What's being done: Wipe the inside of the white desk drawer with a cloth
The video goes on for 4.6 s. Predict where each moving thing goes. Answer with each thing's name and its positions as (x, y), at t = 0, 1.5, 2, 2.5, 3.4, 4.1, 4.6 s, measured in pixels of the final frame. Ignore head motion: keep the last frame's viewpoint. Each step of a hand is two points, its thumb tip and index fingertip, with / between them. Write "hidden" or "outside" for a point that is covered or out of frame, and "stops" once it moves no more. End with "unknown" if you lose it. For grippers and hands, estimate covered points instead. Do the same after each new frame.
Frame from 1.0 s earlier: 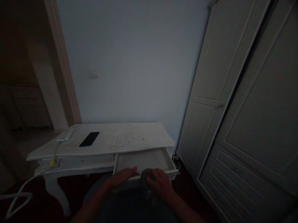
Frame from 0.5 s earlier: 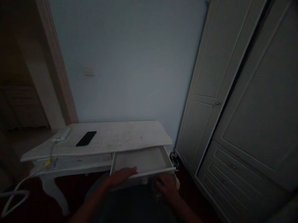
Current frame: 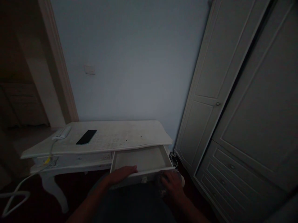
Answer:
patterned gray and beige cloth: (164, 183) (129, 187) (170, 181) (151, 186) (164, 184) (161, 177) (139, 166)
white desk drawer: (142, 162) (142, 162) (142, 162) (142, 162) (141, 162) (140, 162) (140, 169)
left hand: (136, 166)/(137, 174) (133, 163)/(134, 176) (136, 171)/(128, 177) (135, 164)/(132, 176) (134, 178)/(132, 176) (130, 181)/(132, 176) (130, 192)/(134, 185)
right hand: (161, 183)/(160, 178) (126, 188)/(126, 185) (157, 185)/(155, 184) (130, 195)/(132, 194) (166, 180)/(164, 176) (163, 178)/(159, 167) (137, 167)/(137, 157)

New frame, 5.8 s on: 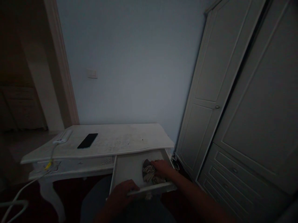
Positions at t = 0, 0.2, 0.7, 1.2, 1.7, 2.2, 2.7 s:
patterned gray and beige cloth: (150, 173) (148, 173) (148, 172) (143, 172) (143, 175) (138, 171) (140, 169)
left hand: (134, 196)/(137, 192) (135, 196)/(137, 192) (135, 196)/(137, 191) (136, 186)/(139, 175) (135, 174)/(137, 169) (136, 168)/(137, 166) (134, 170)/(137, 164)
right hand: (153, 176)/(151, 166) (152, 176)/(150, 167) (152, 175)/(150, 168) (147, 173)/(146, 163) (147, 179)/(143, 169) (143, 181)/(141, 166) (143, 174)/(140, 162)

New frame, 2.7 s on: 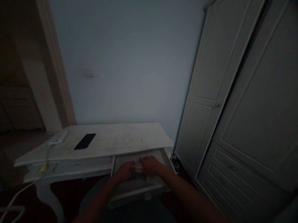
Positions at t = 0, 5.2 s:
patterned gray and beige cloth: (139, 169) (119, 177)
left hand: (133, 170)/(136, 164) (140, 198)/(137, 190)
right hand: (142, 174)/(139, 162) (121, 176)/(117, 172)

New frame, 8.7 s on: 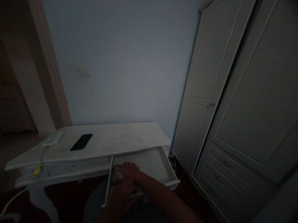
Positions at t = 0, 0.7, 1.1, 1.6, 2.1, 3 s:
patterned gray and beige cloth: (118, 174) (149, 161) (139, 162) (116, 186) (106, 182) (168, 157)
right hand: (119, 179)/(120, 170) (147, 153)/(150, 151) (131, 154)/(133, 151) (120, 187)/(116, 182) (110, 184)/(107, 177) (163, 153)/(163, 146)

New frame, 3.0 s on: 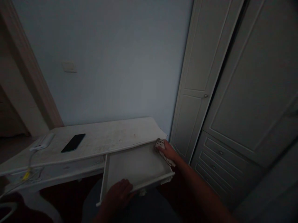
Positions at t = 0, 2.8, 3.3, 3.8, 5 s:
patterned gray and beige cloth: (163, 151) hidden hidden hidden (138, 166)
left hand: (133, 191)/(132, 189) (131, 197)/(130, 191) (130, 199)/(128, 193) (131, 198)/(129, 192) (131, 176)/(138, 167)

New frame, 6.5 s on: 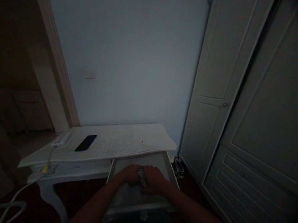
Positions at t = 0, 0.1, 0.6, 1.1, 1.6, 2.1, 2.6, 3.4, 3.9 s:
patterned gray and beige cloth: (142, 177) (142, 175) (145, 176) (144, 177) (141, 178) (137, 175) (141, 171) (164, 168) (129, 168)
right hand: (144, 188)/(143, 173) (146, 187)/(144, 173) (148, 182)/(145, 173) (146, 177)/(144, 173) (145, 184)/(142, 169) (145, 187)/(140, 171) (149, 182)/(147, 170) (153, 208)/(155, 204) (154, 216)/(158, 205)

